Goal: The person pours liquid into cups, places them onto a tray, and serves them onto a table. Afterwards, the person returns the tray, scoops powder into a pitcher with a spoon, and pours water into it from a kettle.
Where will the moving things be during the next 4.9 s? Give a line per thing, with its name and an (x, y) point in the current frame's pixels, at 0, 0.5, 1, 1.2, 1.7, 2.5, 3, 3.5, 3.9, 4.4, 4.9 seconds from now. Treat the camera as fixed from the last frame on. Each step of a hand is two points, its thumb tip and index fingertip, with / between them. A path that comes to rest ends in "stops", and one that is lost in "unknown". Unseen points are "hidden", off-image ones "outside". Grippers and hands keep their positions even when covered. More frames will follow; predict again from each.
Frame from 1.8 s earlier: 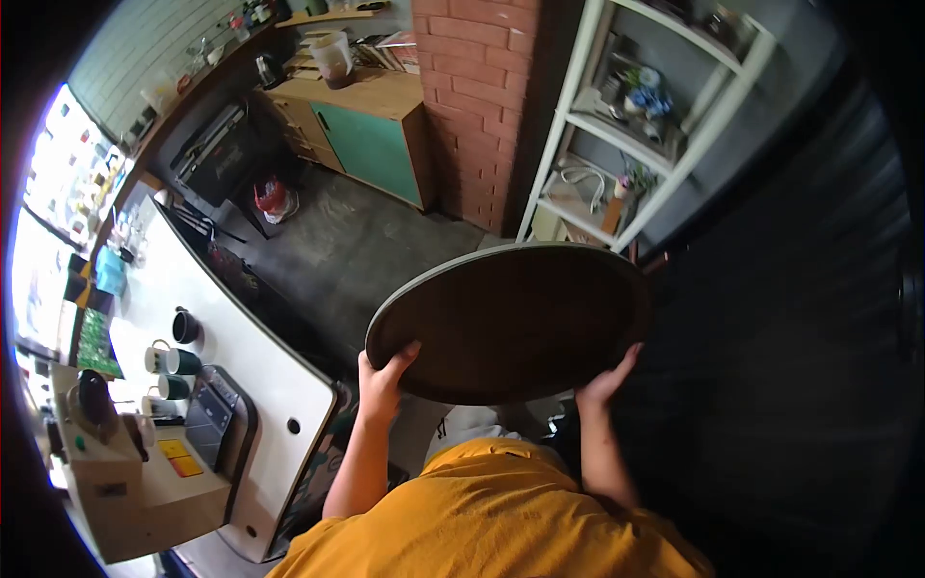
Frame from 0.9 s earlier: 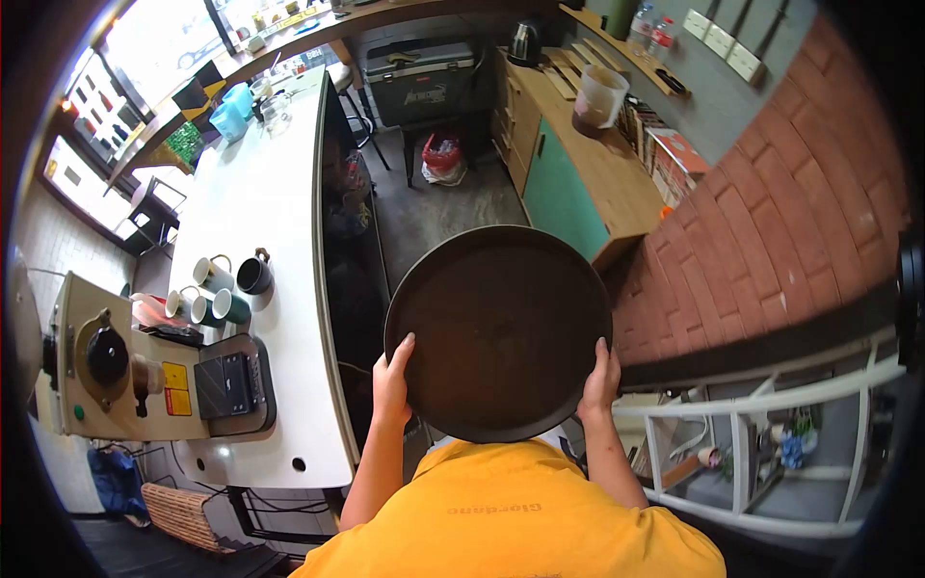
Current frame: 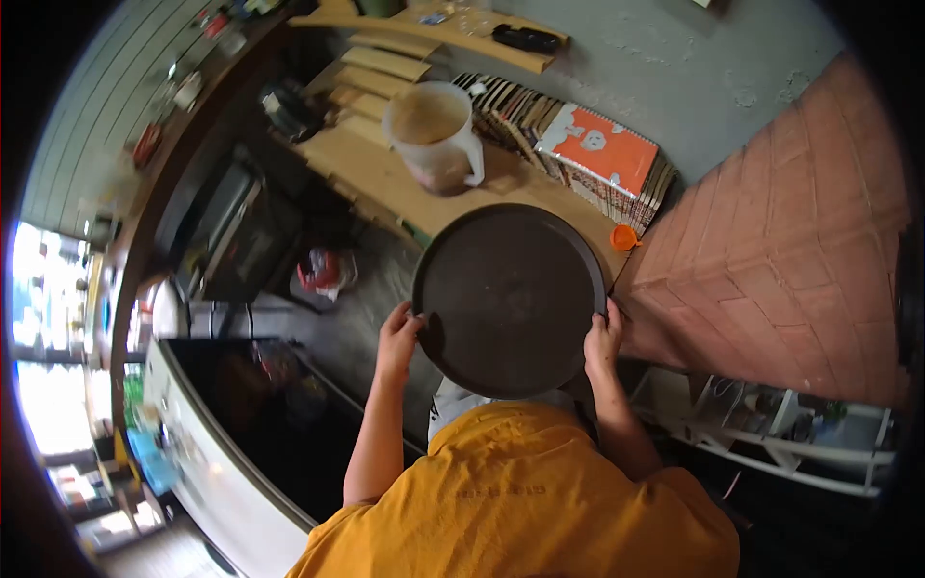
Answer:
round dark serving tray: (509, 301) (529, 250) (537, 247) (538, 246) (513, 235) (513, 235) hidden hidden hidden hidden hidden
left hand: (420, 316)/(410, 301) (464, 219)/(470, 213) (483, 213)/(486, 214) (480, 211)/(474, 212) (351, 270)/(381, 270) (237, 496)/(247, 496) (251, 530)/(255, 528) (214, 500)/(217, 496) (211, 491)/(214, 488) (221, 503)/(225, 498) (235, 521)/(238, 516)
right hand: (599, 314)/(604, 298) (586, 293)/(605, 292) (584, 283)/(611, 288) (581, 282)/(611, 280) (480, 252)/(484, 254) (241, 421)/(244, 419) (187, 462)/(185, 463) (162, 454)/(153, 458) (165, 451)/(153, 454) (168, 449)/(162, 446) (177, 462)/(175, 457)

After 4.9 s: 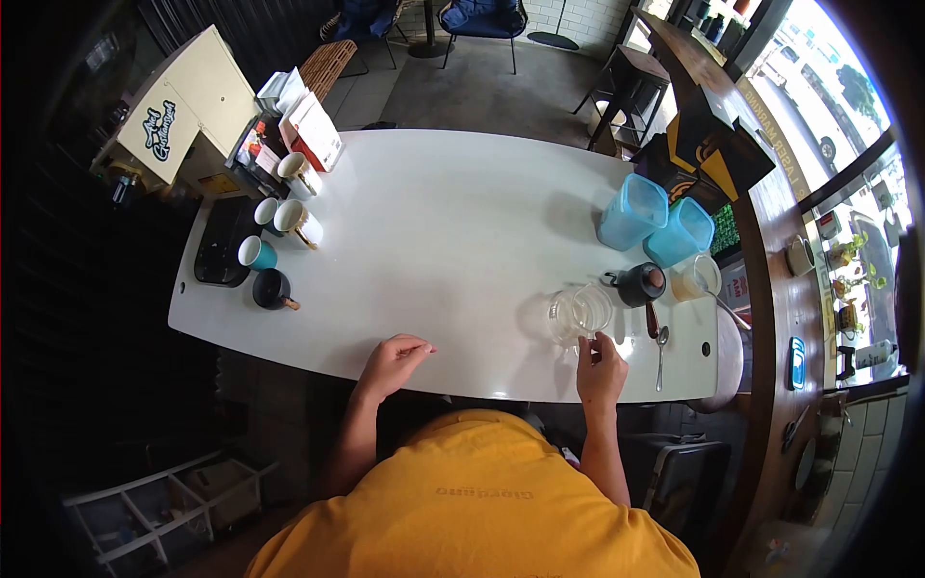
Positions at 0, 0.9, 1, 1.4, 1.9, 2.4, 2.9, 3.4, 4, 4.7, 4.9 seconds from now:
clear glass pitcher: (580, 314) (563, 303) stops
long metal spoon with dark handle: (721, 302) (721, 302) (721, 302) (721, 302) (721, 302) (721, 302) (728, 299) (741, 299) (762, 288) (718, 232) (714, 231)
left hand: (426, 348)/(432, 349) (403, 324)/(410, 327) (402, 323)/(409, 326) (419, 316)/(424, 322) (504, 316)/(503, 330) (562, 327)/(558, 338) (569, 330)/(564, 343) stops
right hand: (586, 340)/(597, 334) (546, 339)/(570, 324) (542, 342)/(569, 324) (595, 341)/(608, 335) (722, 307)/(724, 315) (732, 311)/(731, 316) (744, 305)/(733, 302) (750, 308)/(742, 301) (779, 312)/(770, 299) (732, 228)/(726, 232) (725, 225)/(720, 234)

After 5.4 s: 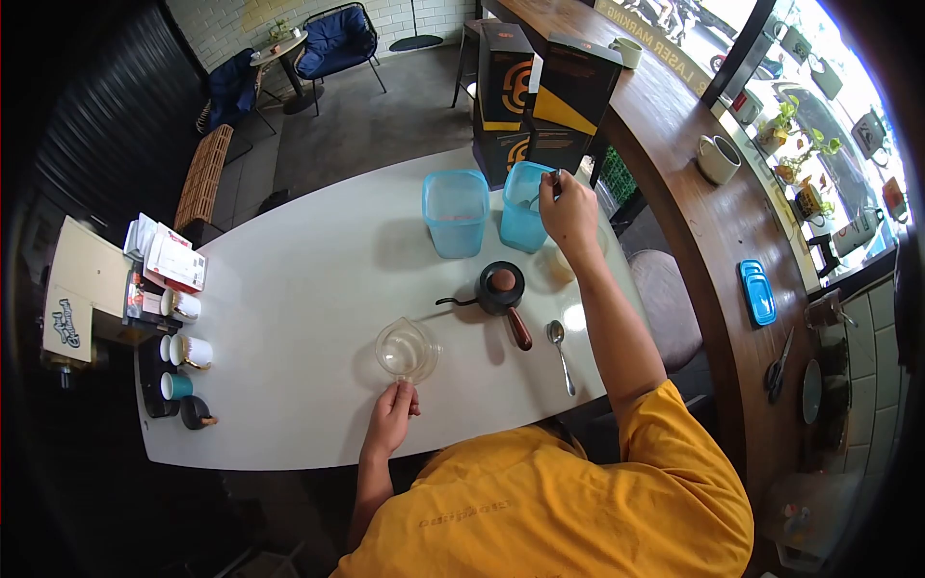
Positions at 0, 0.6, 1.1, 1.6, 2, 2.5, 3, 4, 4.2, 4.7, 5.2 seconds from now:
long metal spoon with dark handle: (538, 198) (549, 195) (578, 192) (574, 202) (491, 311) (587, 206) (544, 204) (580, 193) (586, 199) (470, 339) (565, 203)
left hand: (407, 382)/(414, 401) (399, 381)/(407, 402) (392, 376)/(400, 399) (388, 374)/(393, 401) (388, 370)/(397, 395) (392, 386)/(401, 407) (391, 399)/(398, 419) (386, 395)/(396, 417) (388, 389)/(400, 413) (394, 382)/(405, 403) (400, 404)/(408, 420)
right hand: (548, 176)/(554, 192) (563, 177)/(566, 190) (606, 183)/(599, 189) (626, 195)/(612, 193) (541, 314)/(530, 311) (628, 215)/(620, 206) (552, 191)/(555, 199) (616, 183)/(607, 185) (631, 192)/(619, 192) (521, 352)/(516, 348) (597, 199)/(593, 198)

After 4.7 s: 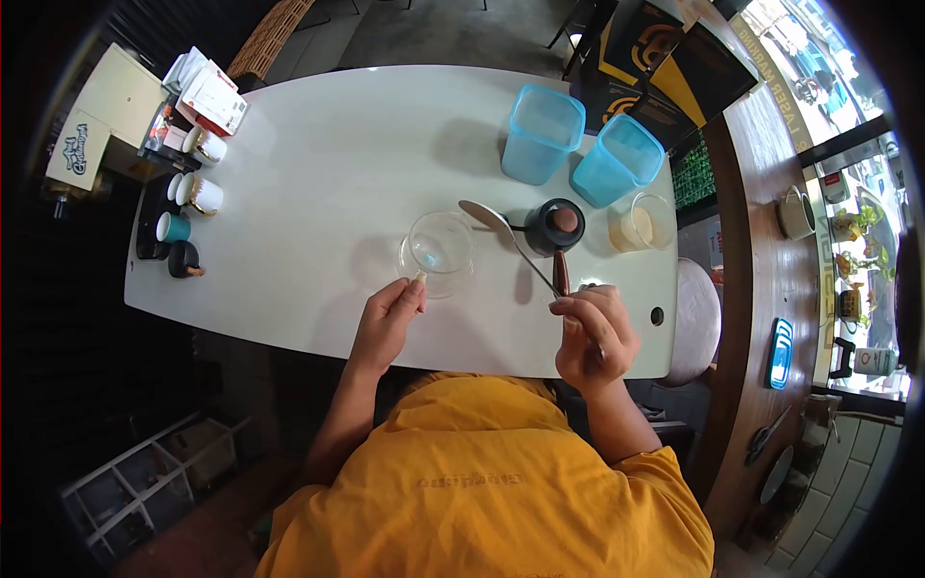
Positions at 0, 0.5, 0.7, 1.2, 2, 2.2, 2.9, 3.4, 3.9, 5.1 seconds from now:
clear glass pitcher: (438, 249) (438, 269) (439, 274) (440, 278) (437, 279) (438, 272) (440, 263) (434, 268) (432, 287) (428, 280)
long metal spoon with dark handle: (530, 263) (668, 174) (643, 170) (636, 164) (672, 172) (691, 180) (647, 200) (684, 198) (637, 173) (651, 184)
left hand: (416, 281)/(419, 310) (413, 308)/(415, 329) (413, 313)/(415, 333) (412, 316)/(413, 336) (407, 311)/(409, 334) (408, 303)/(410, 329) (412, 290)/(416, 318) (408, 303)/(410, 326) (402, 317)/(402, 336) (401, 306)/(398, 329)
right hand: (582, 300)/(580, 293) (703, 185)/(696, 181) (661, 161)/(657, 166) (651, 150)/(649, 161) (704, 171)/(693, 178) (732, 191)/(720, 186) (704, 225)/(685, 214) (711, 241)/(707, 229) (654, 161)/(654, 171) (572, 255)/(557, 272)

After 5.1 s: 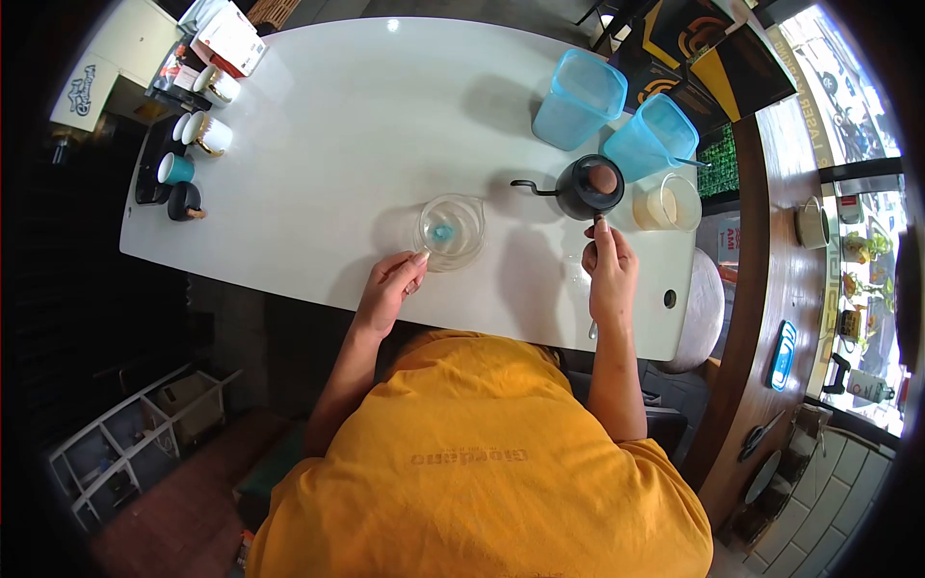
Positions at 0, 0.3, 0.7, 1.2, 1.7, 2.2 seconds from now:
clear glass pitcher: (451, 231) (460, 231) (474, 236) (485, 230) (486, 238) (490, 231)
left hand: (419, 256)/(414, 280) (425, 260)/(422, 284) (439, 266)/(436, 289) (454, 264)/(450, 287) (450, 264)/(444, 287) (455, 257)/(450, 282)
right hand: (604, 223)/(585, 237) (603, 229)/(585, 240) (603, 236)/(594, 233) (608, 241)/(602, 235) stops

